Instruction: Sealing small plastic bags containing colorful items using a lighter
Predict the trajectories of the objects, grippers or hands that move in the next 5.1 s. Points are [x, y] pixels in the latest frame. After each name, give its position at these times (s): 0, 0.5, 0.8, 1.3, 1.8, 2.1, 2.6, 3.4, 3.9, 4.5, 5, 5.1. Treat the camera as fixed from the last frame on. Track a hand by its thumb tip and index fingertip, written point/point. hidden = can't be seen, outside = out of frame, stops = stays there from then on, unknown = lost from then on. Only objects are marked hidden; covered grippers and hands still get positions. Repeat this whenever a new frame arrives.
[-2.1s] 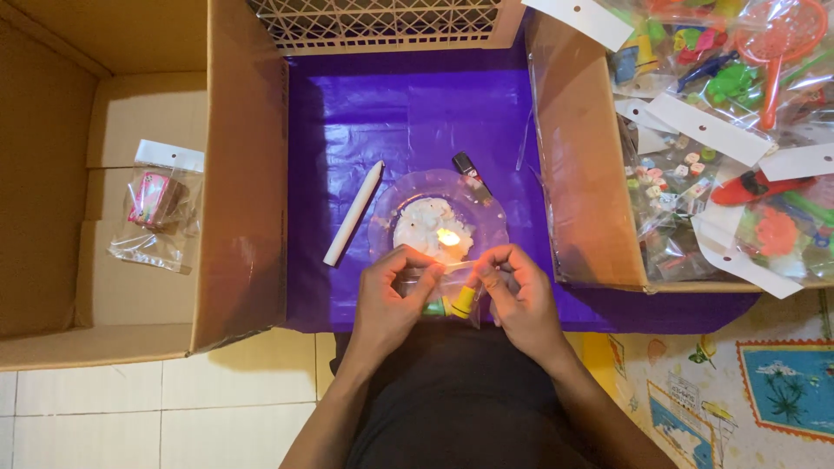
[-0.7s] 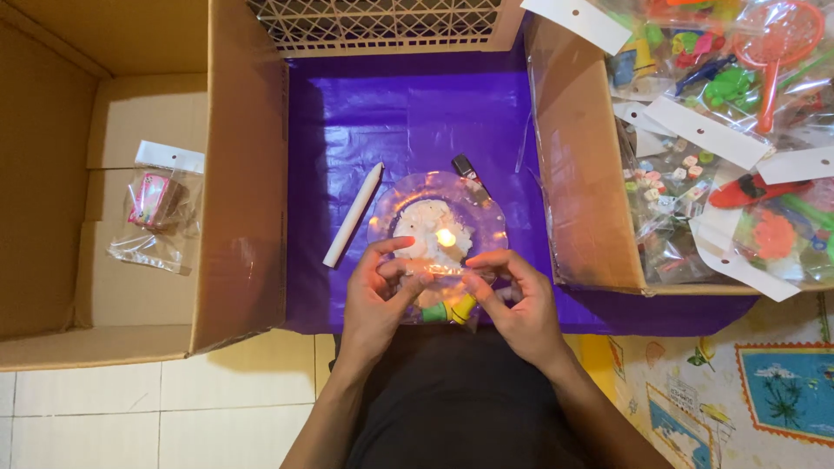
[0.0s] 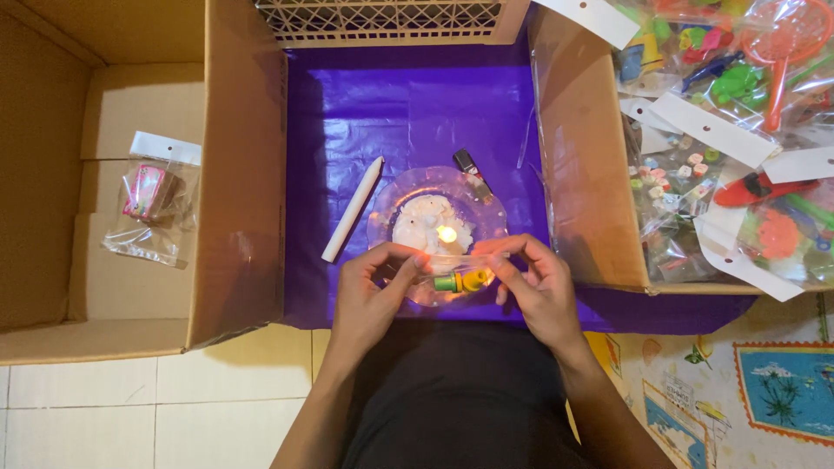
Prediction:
small clear plastic bag with green and yellow toys: [456, 279] [464, 281] [458, 276] [436, 274] [454, 273] [443, 270] [432, 272] [448, 308] [474, 292] [472, 267] [463, 274] [462, 275]
left hand: [429, 257]/[429, 260] [431, 249]/[435, 256] [427, 244]/[427, 254] [389, 248]/[392, 257] [413, 243]/[416, 255] [401, 245]/[404, 254] [388, 247]/[392, 258] [450, 281]/[441, 257] [457, 268]/[459, 270] [445, 263]/[445, 260] [437, 272]/[436, 272] [434, 274]/[435, 276]
right hand: [491, 257]/[489, 261] [508, 251]/[503, 260] [500, 246]/[495, 259] [466, 239]/[465, 253] [494, 241]/[487, 247] [483, 236]/[477, 243] [468, 238]/[465, 243] [463, 268]/[458, 276] [487, 246]/[483, 253] [476, 219]/[478, 228] [469, 230]/[464, 233] [468, 233]/[464, 236]

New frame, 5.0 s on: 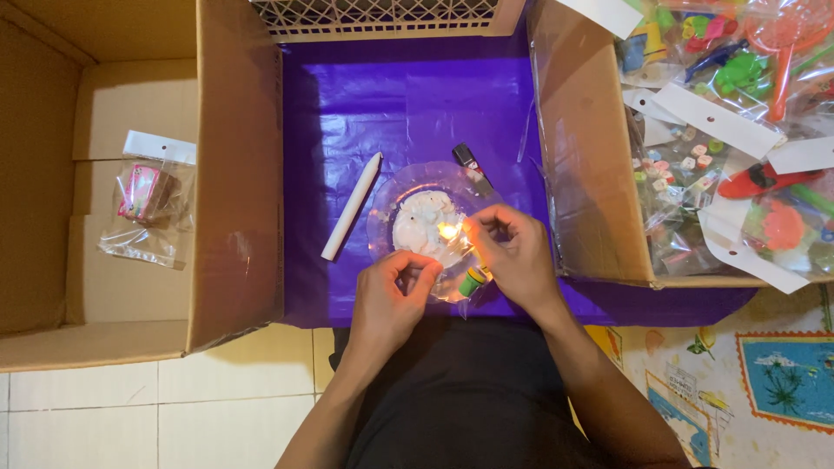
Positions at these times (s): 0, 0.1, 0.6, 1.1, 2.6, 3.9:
small clear plastic bag with green and yellow toys: [465, 270] [464, 271] [462, 292] [467, 309] [473, 279] [445, 277]
left hand: [439, 268]/[438, 268] [437, 270]/[437, 272] [435, 291]/[439, 291] [462, 278]/[458, 277] [453, 247]/[448, 249] [412, 260]/[410, 241]
right hand: [471, 225]/[466, 229] [470, 228]/[466, 232] [466, 246]/[466, 256] [464, 278]/[465, 270] [520, 261]/[512, 269] [483, 247]/[476, 255]

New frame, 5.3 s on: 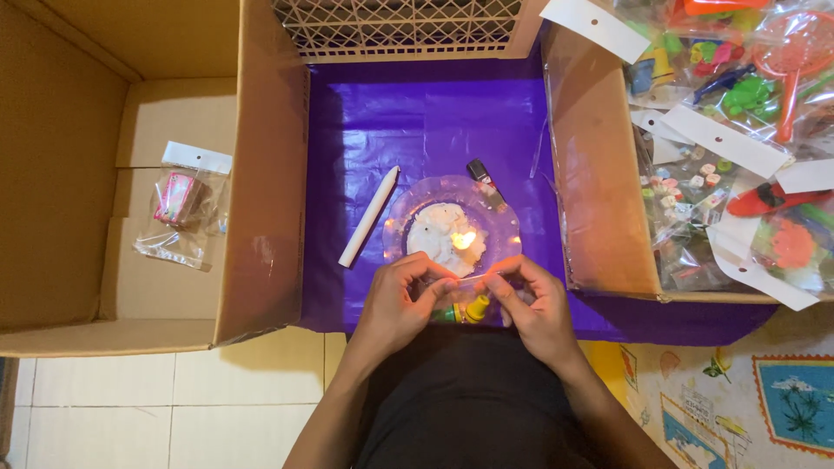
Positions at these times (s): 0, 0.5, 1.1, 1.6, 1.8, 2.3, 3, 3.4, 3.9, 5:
small clear plastic bag with green and yellow toys: [461, 302] [492, 287] [476, 273] [469, 277] [473, 275] [476, 273] [474, 301] [469, 301] [480, 308] [480, 275]
left hand: [455, 284]/[455, 282] [462, 270]/[462, 273] [440, 249]/[443, 255] [436, 249]/[436, 251] [440, 245]/[441, 247] [441, 244]/[440, 248] [438, 268]/[436, 272] [459, 277]/[456, 281] [469, 280]/[466, 289] [450, 266]/[452, 279]
right hand: [489, 277]/[487, 282] [518, 249]/[514, 256] [506, 239]/[509, 248] [505, 249]/[506, 257] [510, 246]/[512, 256] [510, 244]/[512, 253] [499, 258]/[497, 265] [485, 271]/[485, 265] [488, 268]/[487, 274] [489, 224]/[489, 233]

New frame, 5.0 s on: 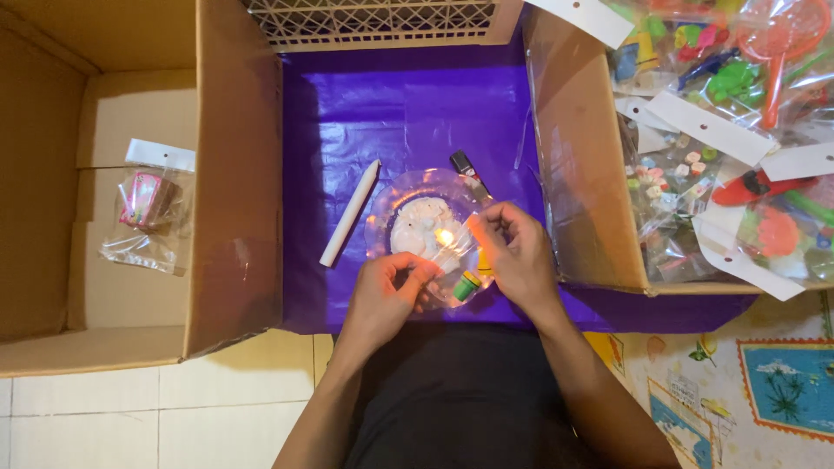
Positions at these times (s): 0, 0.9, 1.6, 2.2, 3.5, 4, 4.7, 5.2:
small clear plastic bag with green and yellow toys: [467, 271] [451, 301] [433, 306] [429, 277] [426, 267] [429, 270] [430, 274] [454, 274]
left hand: [436, 263]/[438, 276] [445, 298]/[438, 303] [419, 272]/[418, 283] [398, 257]/[406, 265] [392, 242]/[401, 246] [397, 244]/[407, 252] [396, 244]/[404, 251] [424, 245]/[431, 253]
right hand: [475, 218]/[474, 227] [469, 283]/[467, 268] [455, 289]/[452, 288] [470, 250]/[465, 258] [473, 240]/[469, 255] [479, 248]/[474, 261] [477, 246]/[476, 260] [503, 249]/[500, 261]

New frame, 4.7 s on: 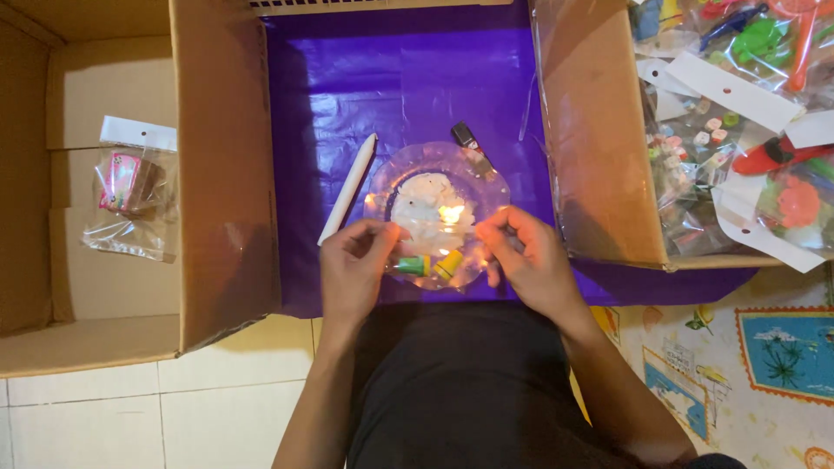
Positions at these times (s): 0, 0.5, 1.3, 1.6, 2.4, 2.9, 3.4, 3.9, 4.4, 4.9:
small clear plastic bag with green and yellow toys: [434, 257] [459, 256] [450, 268] [453, 279] [464, 291] [457, 281] [425, 255] [455, 255] [477, 278] [464, 280]
left hand: [398, 227]/[406, 234] [428, 227]/[435, 235] [409, 259]/[409, 225] [450, 262]/[450, 262] [451, 262]/[462, 268] [431, 240]/[442, 253] [395, 219]/[403, 224] [426, 216]/[432, 225] [454, 239]/[456, 249] [432, 247]/[437, 253]
right hand: [483, 226]/[481, 241] [510, 228]/[506, 241] [497, 227]/[490, 240] [488, 251]/[486, 251] [471, 259]/[474, 271] [487, 247]/[488, 259] [470, 224]/[472, 234] [499, 229]/[499, 242] [524, 253]/[521, 269] [509, 251]/[503, 245]

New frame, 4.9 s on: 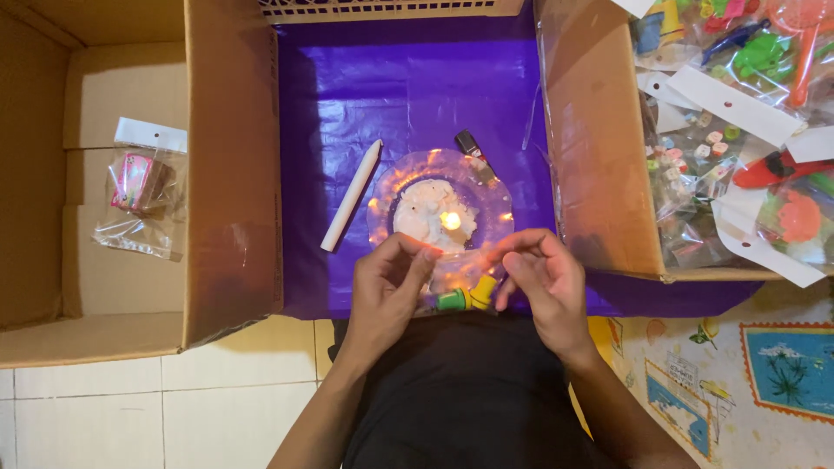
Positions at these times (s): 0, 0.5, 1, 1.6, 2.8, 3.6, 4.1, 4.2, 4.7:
small clear plastic bag with green and yellow toys: [464, 284] [493, 265] [485, 252] [472, 260] [469, 307] [464, 298] [463, 293] [469, 298] [476, 307]
left hand: [433, 250]/[438, 256] [462, 260]/[461, 269] [462, 243]/[461, 254] [447, 251]/[447, 265] [468, 265]/[465, 256] [460, 252]/[458, 251] [454, 247]/[453, 247] [460, 257]/[458, 258] [475, 267]/[472, 263]
right hand: [509, 256]/[503, 250] [502, 212]/[500, 213] [485, 197]/[487, 207] [472, 202]/[474, 212] [471, 265]/[468, 278] [468, 251]/[471, 255] [473, 240]/[472, 249] [477, 252]/[477, 250] [499, 250]/[488, 236]

